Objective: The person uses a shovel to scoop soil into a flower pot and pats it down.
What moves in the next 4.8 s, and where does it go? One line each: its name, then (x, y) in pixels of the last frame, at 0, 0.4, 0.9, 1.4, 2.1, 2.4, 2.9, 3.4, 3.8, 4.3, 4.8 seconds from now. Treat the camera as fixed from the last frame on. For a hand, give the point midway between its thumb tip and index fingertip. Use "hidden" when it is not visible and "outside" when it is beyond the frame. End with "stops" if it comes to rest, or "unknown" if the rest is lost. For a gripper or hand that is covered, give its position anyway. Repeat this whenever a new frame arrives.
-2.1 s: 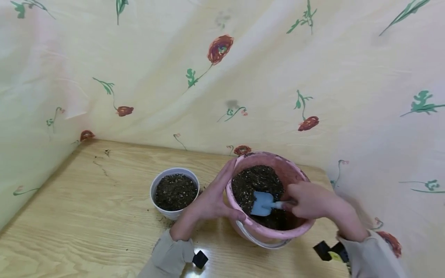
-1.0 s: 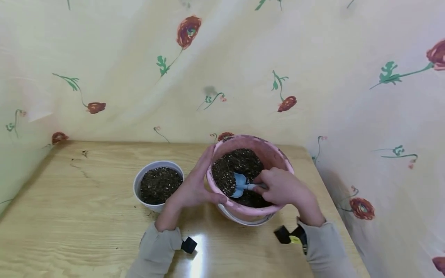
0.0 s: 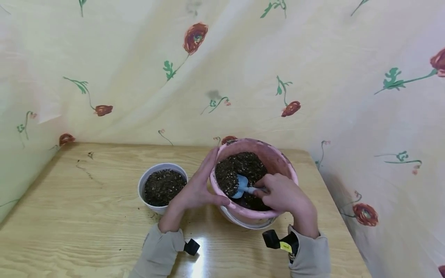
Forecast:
small light blue shovel: (247, 188) (246, 184) (249, 178) (255, 177) (253, 179) (239, 178) (203, 179) (183, 188) (183, 184) (178, 184) (175, 182)
left hand: (232, 173) (231, 174) (231, 173) (232, 174) (222, 173) (204, 170) (176, 177) (165, 179) (167, 182) stops
right hand: (260, 192) (260, 187) (262, 184) (270, 184) (267, 187) (256, 193) (223, 192) (205, 200) (204, 199) (199, 194) (198, 188)

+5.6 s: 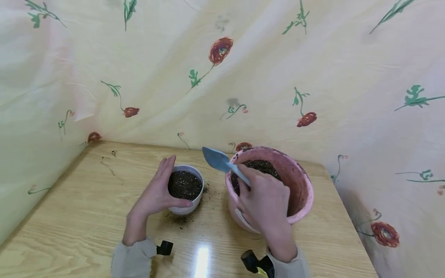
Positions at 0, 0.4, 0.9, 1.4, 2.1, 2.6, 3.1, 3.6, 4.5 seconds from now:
small light blue shovel: (229, 164) (260, 165) (290, 168) (287, 173) (264, 180) (264, 190) (264, 191) (267, 186) (273, 183)
left hand: (192, 178) (217, 180) (240, 187) (246, 186) stops
right hand: (246, 172) (279, 173) (310, 176) (307, 181) (281, 183) (279, 192) (277, 194) (281, 189) (291, 186)

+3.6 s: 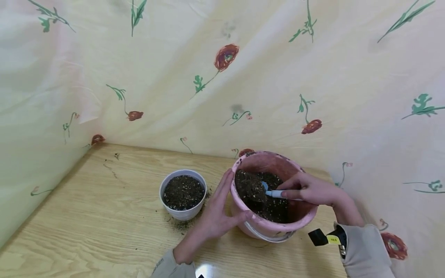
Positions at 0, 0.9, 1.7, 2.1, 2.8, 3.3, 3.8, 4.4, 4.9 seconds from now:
small light blue shovel: (271, 192) (278, 189) (278, 188) (273, 193) (274, 194) (265, 190) (231, 183) (202, 189) (203, 192)
right hand: (286, 196) (296, 193) (295, 193) (289, 198) (290, 199) (278, 195) (243, 190) (216, 201) (214, 206)

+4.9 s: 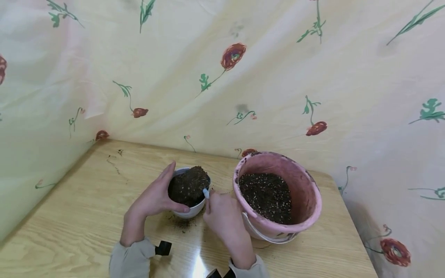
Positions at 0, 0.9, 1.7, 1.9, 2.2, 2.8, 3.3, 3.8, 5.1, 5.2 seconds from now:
small light blue shovel: (206, 191) (204, 180) (202, 173) (203, 173) (205, 172) (249, 172) (284, 176) (285, 186) (269, 204) (270, 206)
right hand: (216, 206) (218, 194) (219, 190) (220, 188) (224, 188) (266, 185) (303, 189) (305, 193) (286, 208) (288, 209)

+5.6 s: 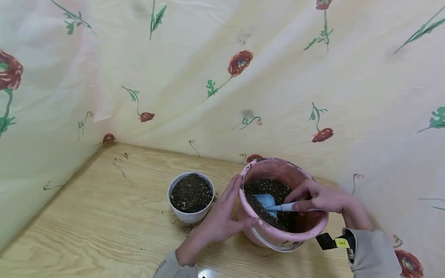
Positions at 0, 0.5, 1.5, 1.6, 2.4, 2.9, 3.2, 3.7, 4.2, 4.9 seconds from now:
small light blue shovel: (275, 207) (282, 199) (295, 189) (294, 189) (282, 201) (264, 201) (237, 198) (203, 197) (203, 198) (199, 200)
right hand: (297, 207) (301, 200) (316, 197) (315, 199) (298, 216) (278, 216) (251, 213) (212, 212) (211, 210) (210, 216)

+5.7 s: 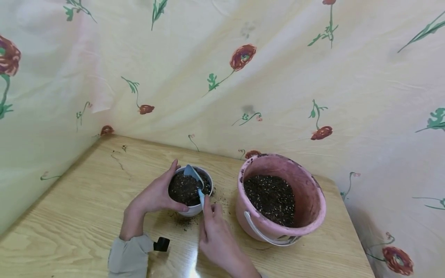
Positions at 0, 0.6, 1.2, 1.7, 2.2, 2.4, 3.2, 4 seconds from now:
small light blue shovel: (200, 189) (209, 180) (204, 187) (194, 192) (200, 194) (204, 192) (206, 200) (204, 201)
right hand: (212, 211) (221, 206) (217, 204) (209, 213) (218, 211) (218, 206) (230, 213) (231, 205)

